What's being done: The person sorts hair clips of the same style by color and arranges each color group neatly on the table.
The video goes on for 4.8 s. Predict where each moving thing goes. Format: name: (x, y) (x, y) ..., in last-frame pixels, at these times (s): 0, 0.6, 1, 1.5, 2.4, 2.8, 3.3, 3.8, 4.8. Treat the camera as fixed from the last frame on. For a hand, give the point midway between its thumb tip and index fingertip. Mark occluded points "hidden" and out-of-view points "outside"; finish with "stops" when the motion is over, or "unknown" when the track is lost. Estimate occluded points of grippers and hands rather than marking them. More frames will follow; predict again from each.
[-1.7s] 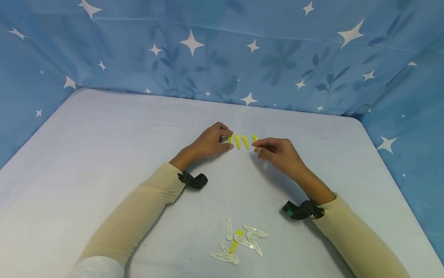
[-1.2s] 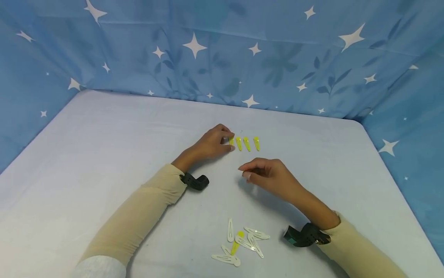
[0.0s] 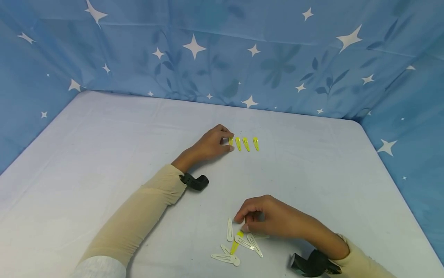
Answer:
yellow snap hair clip: (237, 242) (237, 242) (237, 244) (240, 244) (241, 235) (239, 223) (239, 219) (242, 212) (253, 177)
white snap hair clip: (244, 242) (244, 242) (244, 241) (241, 234) (242, 224) stops
right hand: (242, 228) (241, 232) (240, 233) (237, 243) (240, 231) (238, 221) (238, 218) (243, 209) (255, 175)

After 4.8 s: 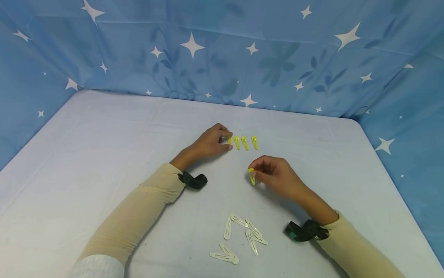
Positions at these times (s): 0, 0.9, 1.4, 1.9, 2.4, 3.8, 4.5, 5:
yellow snap hair clip: (252, 176) (261, 154) (263, 148) (264, 142) stops
right hand: (254, 174) (266, 153) (267, 145) (269, 138) (268, 137) (266, 139) (270, 138) (277, 145)

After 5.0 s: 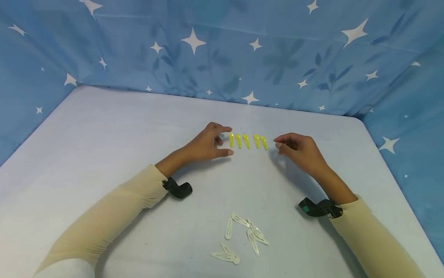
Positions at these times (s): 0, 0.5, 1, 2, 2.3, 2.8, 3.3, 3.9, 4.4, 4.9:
white snap hair clip: (228, 229) (228, 229) (228, 229) (228, 225) (229, 223) (229, 219) (228, 212) (228, 200) (228, 186) (229, 173)
white snap hair clip: (240, 220) (240, 220) (240, 220) (237, 219) (241, 217) (242, 216) (243, 212) (250, 198) (246, 180) (244, 172)
left hand: (236, 141) (233, 180) (234, 210) (240, 216) (239, 223) (237, 221) (237, 210) (235, 200) (236, 184) (234, 171)
right hand: (280, 144) (266, 172) (249, 203) (239, 218) (243, 219) (245, 219) (247, 214) (250, 196) (248, 178) (246, 168)

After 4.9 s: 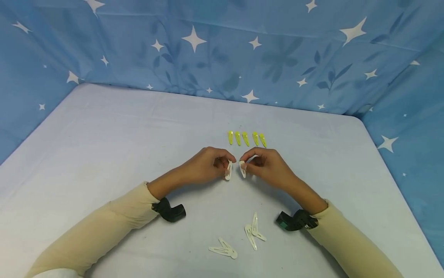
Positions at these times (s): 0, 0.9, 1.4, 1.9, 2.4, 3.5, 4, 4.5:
white snap hair clip: (228, 171) (231, 157) stops
white snap hair clip: (243, 169) (243, 158) stops
left hand: (234, 168) (236, 156) stops
right hand: (245, 166) (246, 154) (245, 152) (244, 151) (245, 150) (247, 151) (245, 157) (245, 171)

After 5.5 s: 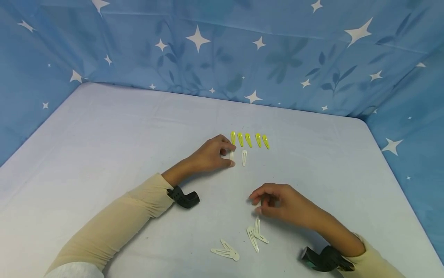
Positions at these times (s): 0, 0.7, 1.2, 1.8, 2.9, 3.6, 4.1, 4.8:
white snap hair clip: (257, 227) (257, 227) (257, 224) (258, 224) (259, 219) (266, 208) (270, 189) (264, 170)
right hand: (257, 207) (261, 222) (258, 224) (259, 222) (257, 214) (265, 204) (272, 186) (266, 167)

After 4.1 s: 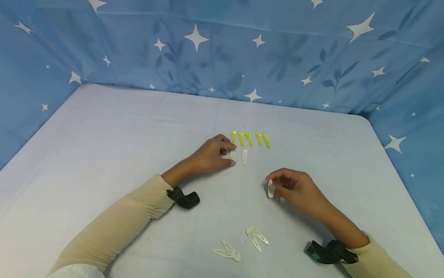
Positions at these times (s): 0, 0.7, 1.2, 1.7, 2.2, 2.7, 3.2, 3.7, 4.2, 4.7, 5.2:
white snap hair clip: (271, 188) (264, 170) (259, 160) (256, 157) stops
right hand: (273, 186) (267, 167) (262, 157) (259, 153) (257, 153) (258, 153) (260, 152) (262, 152) (262, 156) (268, 163) (266, 173)

